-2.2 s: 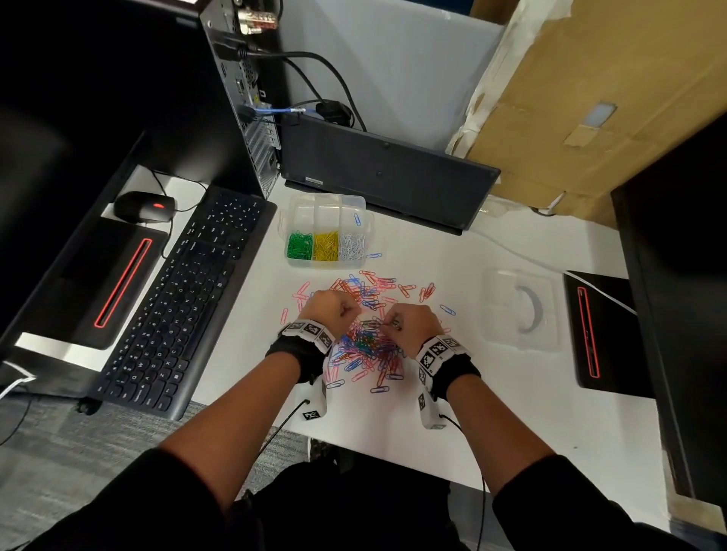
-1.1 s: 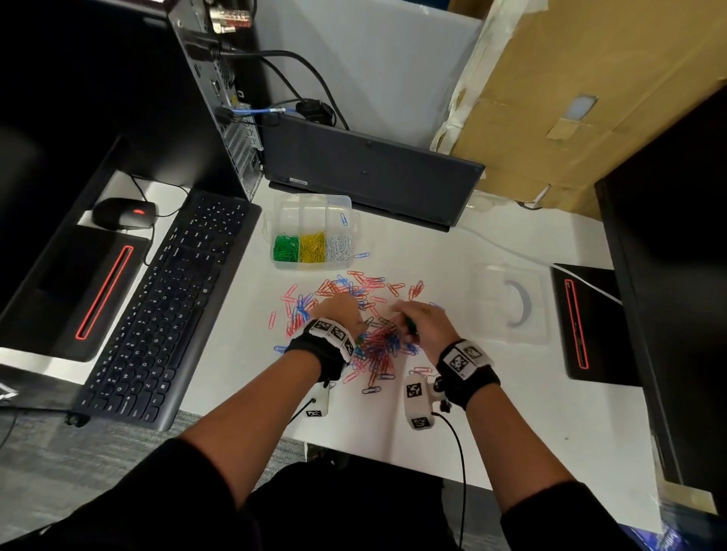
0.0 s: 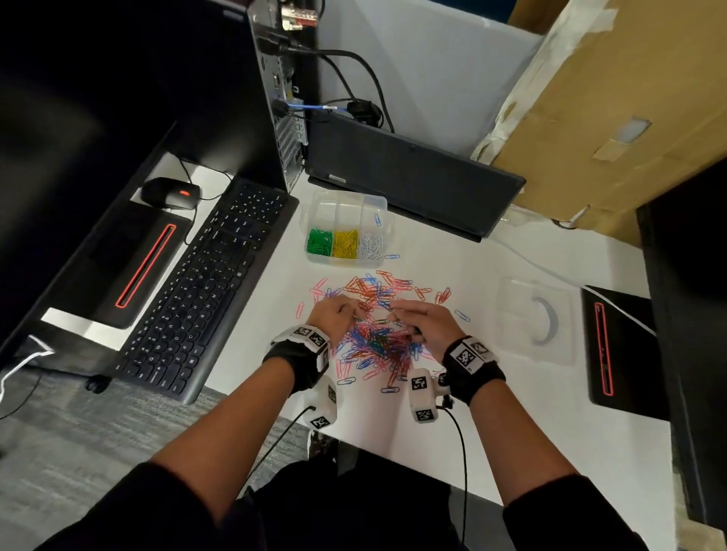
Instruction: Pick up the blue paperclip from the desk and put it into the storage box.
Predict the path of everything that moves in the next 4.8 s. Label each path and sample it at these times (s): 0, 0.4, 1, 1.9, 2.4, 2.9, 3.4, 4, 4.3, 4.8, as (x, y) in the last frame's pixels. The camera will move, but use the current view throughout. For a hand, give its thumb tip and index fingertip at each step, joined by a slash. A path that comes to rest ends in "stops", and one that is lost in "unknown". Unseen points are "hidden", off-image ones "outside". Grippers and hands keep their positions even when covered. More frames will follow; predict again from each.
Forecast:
bunch of green paperclips: (416, 331) (420, 318) (422, 324) (425, 336) (414, 335) (414, 338) (414, 342) (427, 345) (424, 360) (394, 350)
bunch of green paperclips: hidden hidden hidden hidden (323, 309) (340, 313) (359, 318) (359, 310) (360, 306) (360, 300)
left hand: (347, 307)/(362, 321) (373, 309)/(381, 306) (377, 342)/(378, 337) (350, 301)/(349, 302) (346, 308)/(348, 303) (337, 301)/(342, 315) (373, 323)/(375, 322) (384, 329)/(381, 326) (382, 318)/(381, 321) (349, 299)/(352, 300)
right hand: (398, 313)/(392, 304) (407, 300)/(397, 294) (387, 323)/(385, 324) (414, 316)/(415, 323) (397, 320)/(389, 322) (386, 338)/(384, 336) (400, 324)/(394, 317) (418, 321)/(411, 332) (410, 337)/(403, 337) (372, 356)/(376, 354)

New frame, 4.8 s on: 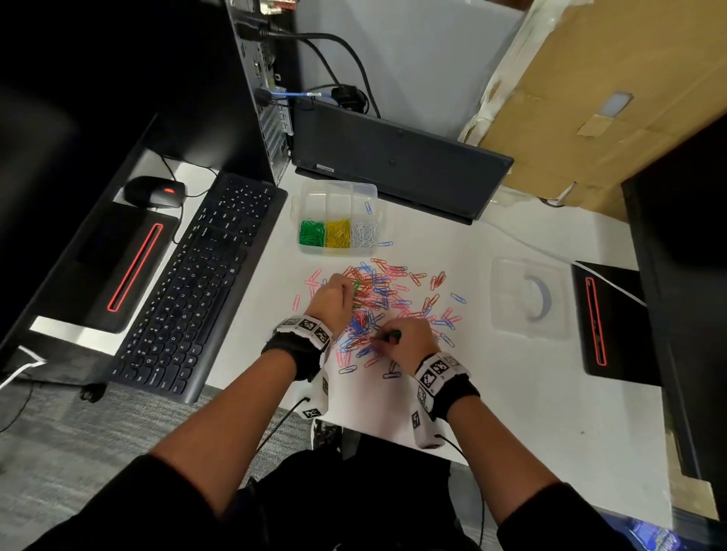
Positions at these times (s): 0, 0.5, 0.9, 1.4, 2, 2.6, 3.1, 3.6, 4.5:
bunch of green paperclips: (393, 336) (412, 337) (390, 317) (365, 295) (380, 296) (394, 297) (393, 306) (391, 316) (394, 300)
bunch of green paperclips: (357, 289) (324, 301) (298, 311) hidden hidden (335, 309) (312, 301) (307, 297) (323, 303)
left hand: (346, 288)/(349, 289) (335, 287)/(336, 305) (317, 305)/(308, 320) (285, 309)/(305, 295) (338, 316)/(339, 306) (345, 312)/(345, 314) (332, 302)/(334, 302) (329, 300)/(331, 295) (347, 308)/(342, 307)
right hand: (372, 343)/(376, 340) (401, 316)/(394, 316) (365, 292)/(364, 305) (346, 302)/(352, 305) (364, 307)/(361, 308) (372, 302)/(379, 307) (366, 307)/(367, 310) (379, 305)/(389, 306) (388, 289)/(391, 299)

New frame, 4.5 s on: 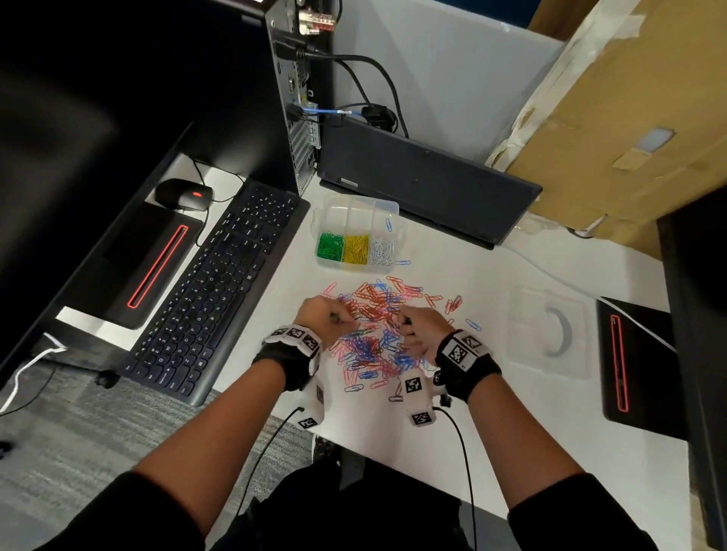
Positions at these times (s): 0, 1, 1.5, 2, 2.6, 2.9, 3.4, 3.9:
left hand: (358, 325)/(354, 325) (309, 241)/(313, 247) (322, 236)/(331, 231) (316, 251)/(341, 234) (365, 322)/(360, 318) (357, 321)/(355, 320) (346, 319)/(354, 308) (332, 326)/(348, 326)
right hand: (402, 311)/(404, 321) (350, 234)/(331, 234) (356, 334)/(356, 329) (367, 323)/(364, 317) (382, 336)/(378, 335) (372, 334)/(372, 332) (374, 334)/(374, 329) (399, 325)/(395, 327)

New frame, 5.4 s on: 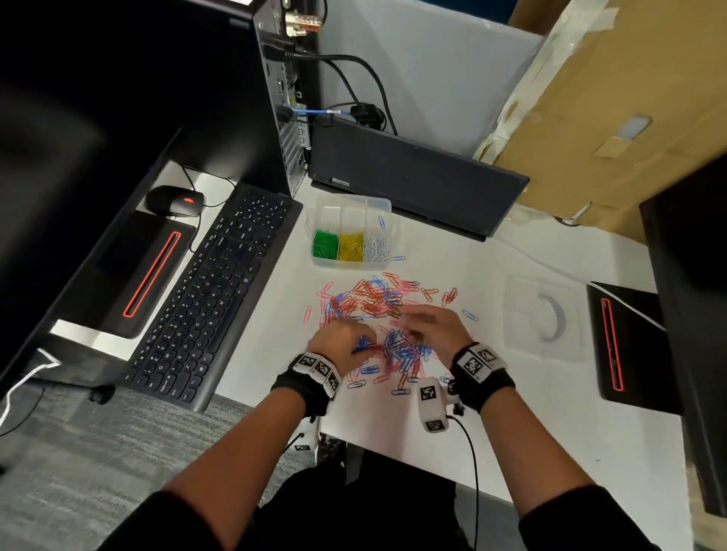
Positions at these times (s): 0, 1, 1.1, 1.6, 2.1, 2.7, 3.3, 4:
left hand: (381, 351)/(374, 341) (386, 348)/(388, 348) (385, 348)/(387, 349) (369, 341)/(370, 345) (382, 350)/(382, 353) (363, 325)/(375, 335) (423, 346)/(423, 335) (401, 332)/(405, 326)
right hand: (402, 322)/(399, 315) (444, 351)/(451, 354) (438, 347)/(437, 345) (423, 354)/(425, 354) (417, 322)/(424, 318) (431, 324)/(433, 333) (444, 335)/(437, 325) (435, 324)/(437, 328)

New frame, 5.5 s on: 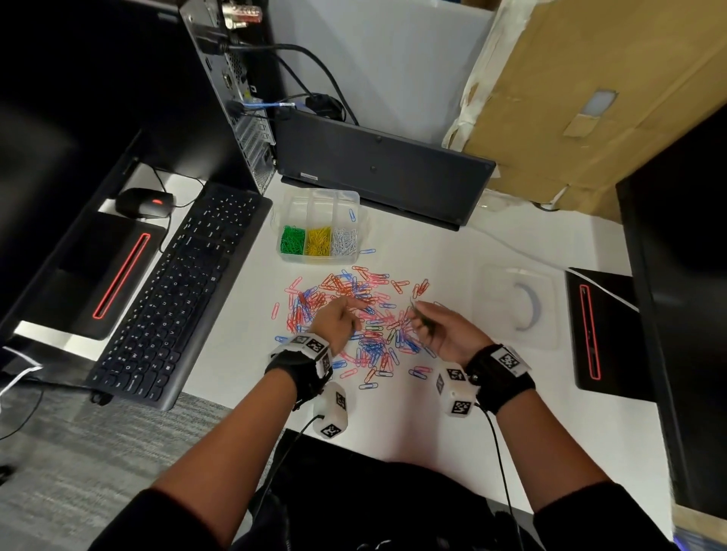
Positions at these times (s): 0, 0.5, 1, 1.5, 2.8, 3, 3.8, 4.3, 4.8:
small bunch of green paperclips: (428, 325) (417, 329) (408, 333) hidden hidden (398, 322) (380, 334) (374, 319) (369, 304)
left hand: (343, 312)/(365, 310) (375, 327)/(374, 323) (368, 317)/(366, 322) (271, 306)/(271, 321) (341, 336)/(325, 349) (325, 326)/(318, 346) (339, 336)/(333, 338) (338, 338)/(331, 336) (332, 334)/(325, 340)
right hand: (417, 305)/(412, 307) (397, 341)/(399, 334) (394, 337)/(397, 337) (440, 316)/(453, 319) (363, 341)/(372, 336) (373, 326)/(376, 326) (363, 339)/(371, 342) (364, 346)/(362, 344) (370, 330)/(373, 336)

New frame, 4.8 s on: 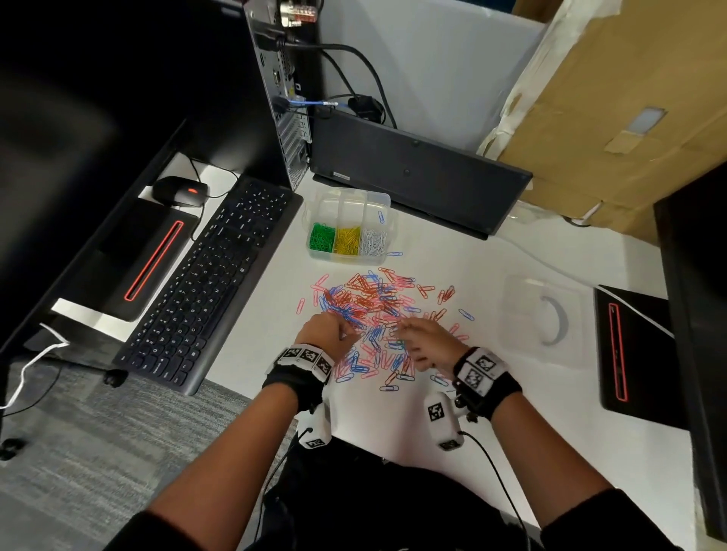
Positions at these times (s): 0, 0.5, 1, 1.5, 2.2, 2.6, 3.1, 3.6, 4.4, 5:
small bunch of green paperclips: (396, 306) (392, 289) (372, 259) (354, 232) (321, 232) hidden hidden hidden hidden hidden
left hand: (356, 333)/(349, 339) (312, 250)/(323, 260) (318, 236)/(327, 226) (301, 259)/(314, 215) (305, 346)/(289, 336) (310, 364)/(301, 351) (315, 354)/(317, 345) (365, 311)/(382, 323) (424, 291)/(413, 312) (418, 313)/(424, 310)
right hand: (395, 332)/(398, 338) (373, 270)/(381, 285) (368, 242)/(366, 260) (347, 237)/(338, 242) (341, 230)/(317, 228) (342, 316)/(348, 310) (364, 308)/(366, 305) (444, 314)/(443, 316) (478, 315)/(472, 310) (460, 315)/(463, 318)

